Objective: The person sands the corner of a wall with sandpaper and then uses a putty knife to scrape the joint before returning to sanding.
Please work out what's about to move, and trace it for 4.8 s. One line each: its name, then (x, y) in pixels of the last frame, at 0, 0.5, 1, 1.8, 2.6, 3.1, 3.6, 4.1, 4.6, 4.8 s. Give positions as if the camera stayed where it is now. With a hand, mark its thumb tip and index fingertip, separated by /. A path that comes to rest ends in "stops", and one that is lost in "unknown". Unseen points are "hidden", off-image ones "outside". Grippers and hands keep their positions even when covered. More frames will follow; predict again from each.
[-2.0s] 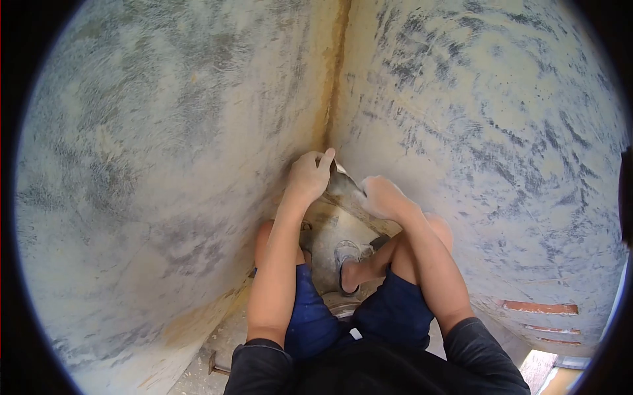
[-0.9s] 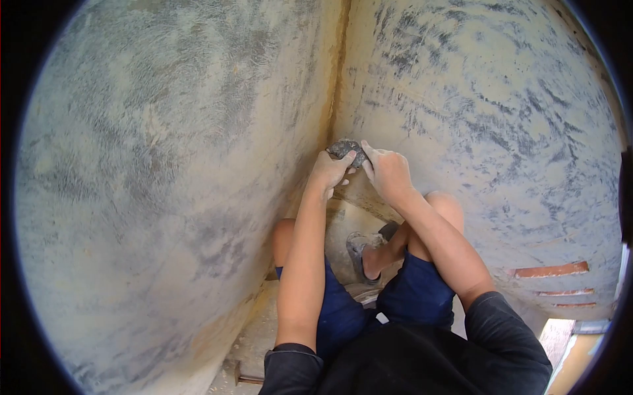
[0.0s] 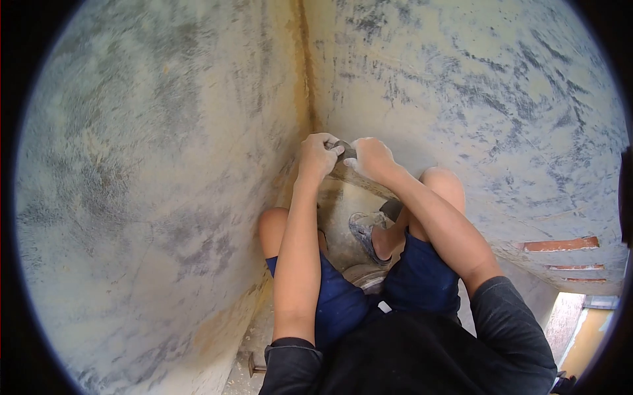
dark folded sandpaper: (343, 151) (345, 135) (337, 127) (336, 120) (336, 119) (328, 121) (333, 116) (338, 104) (332, 102) (340, 106)
left hand: (342, 150)/(337, 146) (347, 127)/(335, 131) (344, 122)/(338, 125) (351, 124)/(353, 131) (348, 123)/(348, 130) (334, 121)/(333, 127) (342, 118)/(344, 124) (353, 111)/(353, 117) (347, 107)/(347, 111) (356, 116)/(356, 119)
right hand: (347, 161)/(355, 156) (359, 148)/(359, 149) (358, 141)/(358, 138) (358, 144)/(359, 141) (358, 144)/(358, 141) (349, 141)/(349, 140) (356, 141)/(355, 140) (357, 134)/(356, 133) (354, 129)/(354, 128) (357, 137)/(357, 134)

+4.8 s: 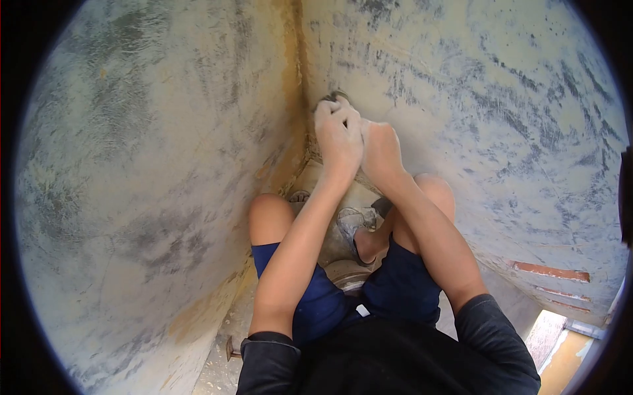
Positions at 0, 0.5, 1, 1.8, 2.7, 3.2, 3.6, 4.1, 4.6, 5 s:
dark folded sandpaper: (336, 98) (339, 100) (331, 92) (339, 98) (329, 89) (320, 84) (324, 86) (331, 89) (332, 99) (336, 90)
left hand: (352, 111)/(352, 114) (357, 111)/(355, 114) (347, 102)/(345, 104) (352, 110)/(350, 112) (344, 98)/(343, 99) (335, 96)/(334, 94) (341, 96)/(339, 97) (349, 100)/(344, 90) (345, 107)/(342, 102) (350, 105)/(349, 102)
right hand: (352, 135)/(352, 131) (355, 135)/(357, 133) (351, 126)/(354, 122) (353, 133)/(356, 131) (352, 125)/(354, 122) (345, 123)/(346, 119) (350, 123)/(350, 118) (356, 126)/(355, 123) stops

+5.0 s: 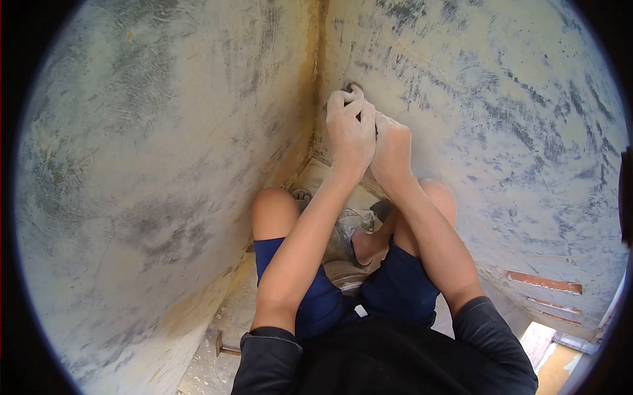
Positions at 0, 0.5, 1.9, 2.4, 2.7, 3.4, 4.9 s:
dark folded sandpaper: (351, 90) (345, 99) (355, 89) (350, 97) (349, 102) (355, 93) (327, 83)
left hand: (364, 105)/(363, 102) (358, 108)/(358, 107) (367, 105)/(365, 99) (363, 106)/(362, 106) (361, 111)/(359, 111) (366, 107)/(365, 103) (338, 93)/(337, 91)
right hand: (364, 127)/(366, 125) (364, 133)/(364, 130) (370, 126)/(370, 122) (366, 130)/(367, 128) (363, 135)/(365, 132) (367, 130)/(367, 125) (348, 117)/(345, 109)

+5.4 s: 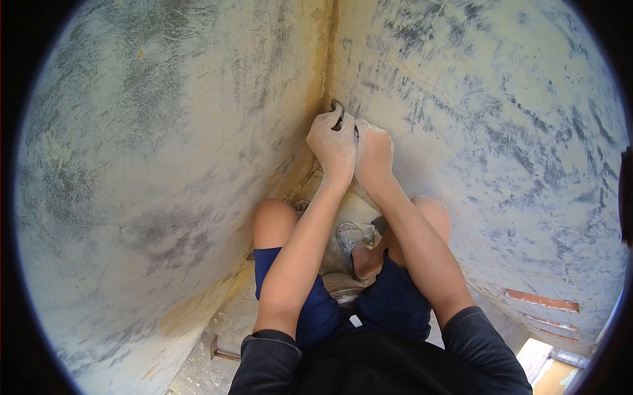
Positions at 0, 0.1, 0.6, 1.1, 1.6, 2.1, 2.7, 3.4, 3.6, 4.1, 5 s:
dark folded sandpaper: (337, 108) (336, 100) (329, 86) (339, 63) (332, 81) (345, 62) (337, 74) (343, 60) (334, 72) (350, 48) (338, 69)
left hand: (347, 114)/(338, 106) (346, 108)/(338, 99) (347, 92)/(339, 85) (356, 77)/(348, 67) (351, 86)/(344, 76) (357, 79)/(348, 64) (349, 84)/(341, 74) (357, 78)/(352, 70) (351, 81)/(344, 73) (368, 68)/(360, 58) (353, 80)/(346, 70)
right hand: (356, 133)/(357, 132) (354, 129)/(356, 127) (344, 124)/(353, 120) (348, 109)/(354, 101) (346, 114)/(350, 107) (347, 111)/(356, 106) (344, 113)/(351, 109) (349, 109)/(357, 103) (345, 113)/(352, 108) (355, 101)/(361, 92) (346, 110)/(351, 103)

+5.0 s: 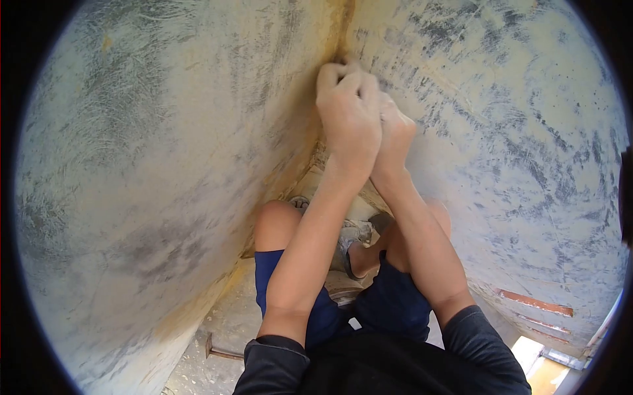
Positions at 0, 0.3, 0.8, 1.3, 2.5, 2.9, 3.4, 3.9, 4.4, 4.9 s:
dark folded sandpaper: (348, 62) (344, 69) (365, 55) (337, 78) (345, 83) (338, 102) (341, 107) (337, 95) (342, 82) (334, 97)
left hand: (365, 76)/(357, 65) (363, 82)/(356, 69) (381, 78)/(376, 75) (358, 86)/(349, 73) (360, 95)/(355, 84) (347, 107)/(344, 101) (348, 109)/(344, 107) (347, 101)/(348, 108) (355, 94)/(354, 99) (346, 105)/(345, 112)
right hand: (355, 109)/(361, 101) (351, 114)/(358, 106) (372, 109)/(377, 105) (355, 121)/(364, 117) (360, 126)/(365, 123) (354, 133)/(358, 131) (353, 134)/(360, 132) (346, 132)/(354, 128) (351, 123)/(357, 121) (347, 131)/(352, 129)

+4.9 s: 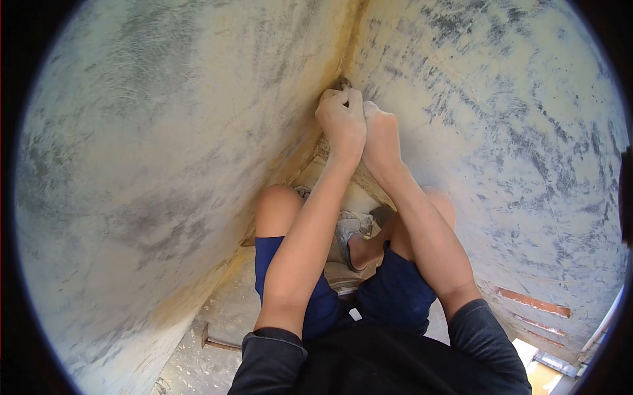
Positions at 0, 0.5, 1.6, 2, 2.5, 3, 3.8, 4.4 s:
dark folded sandpaper: (343, 85) (356, 68) (347, 78) (354, 83) (352, 83) (349, 83) (345, 80) (350, 84)
left hand: (355, 92)/(353, 100) (370, 83)/(368, 89) (360, 86)/(361, 91) (367, 92)/(365, 99) (361, 93)/(359, 99) stops

